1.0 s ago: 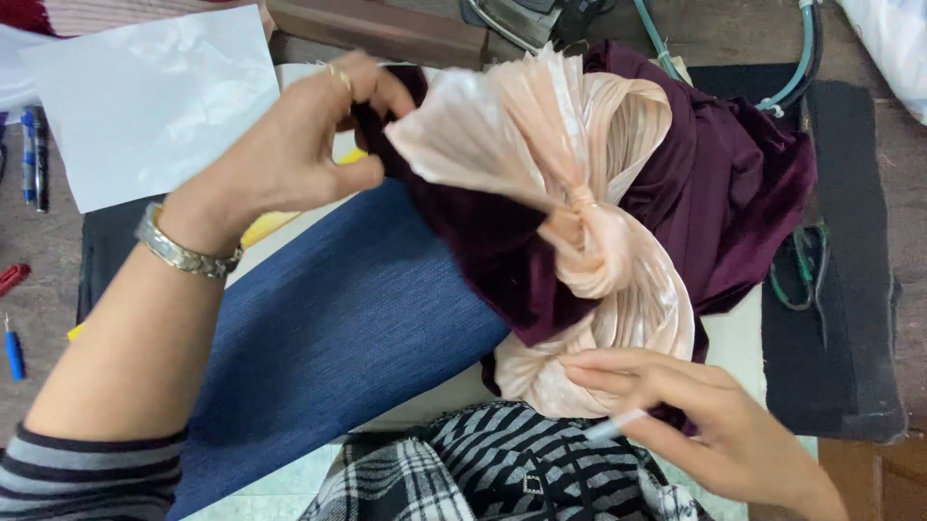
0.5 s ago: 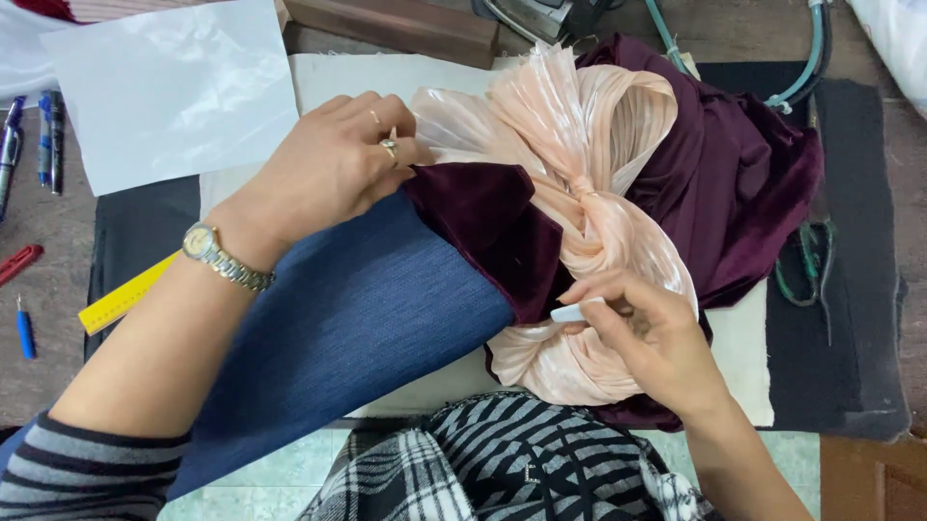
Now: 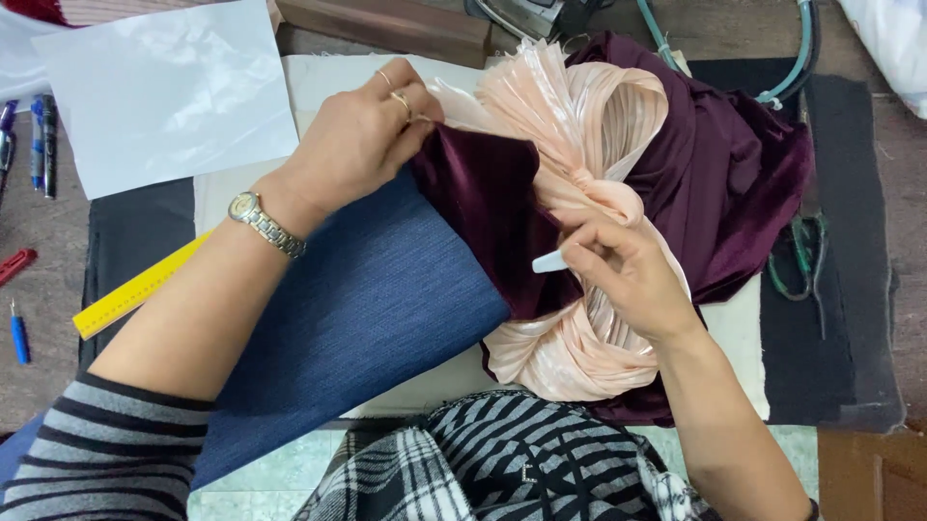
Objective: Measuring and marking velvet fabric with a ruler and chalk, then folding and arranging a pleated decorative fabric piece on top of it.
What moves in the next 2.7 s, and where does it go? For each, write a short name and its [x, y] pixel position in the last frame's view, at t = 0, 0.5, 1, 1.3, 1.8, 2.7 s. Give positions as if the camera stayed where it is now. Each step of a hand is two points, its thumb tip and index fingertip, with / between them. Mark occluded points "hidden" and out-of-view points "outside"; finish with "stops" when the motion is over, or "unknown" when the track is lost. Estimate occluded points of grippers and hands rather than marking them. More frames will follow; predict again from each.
burgundy velvet garment with peach pleated bow: [611, 214] [607, 207] [604, 202] [611, 196] [640, 197] [598, 201]
white tailor's chalk: [552, 262] [591, 240] [591, 244] [629, 220] [785, 203] [540, 352]
left hand: [428, 123]/[432, 118] [394, 143]/[426, 145] [424, 94]/[410, 99] [449, 64]/[444, 67] [513, 70]/[525, 51] [381, 251]/[381, 213]
right hand: [565, 251]/[562, 260] [603, 229]/[600, 242] [599, 231]/[591, 246] [639, 210]/[618, 225] [791, 193]/[767, 212] [543, 334]/[541, 350]

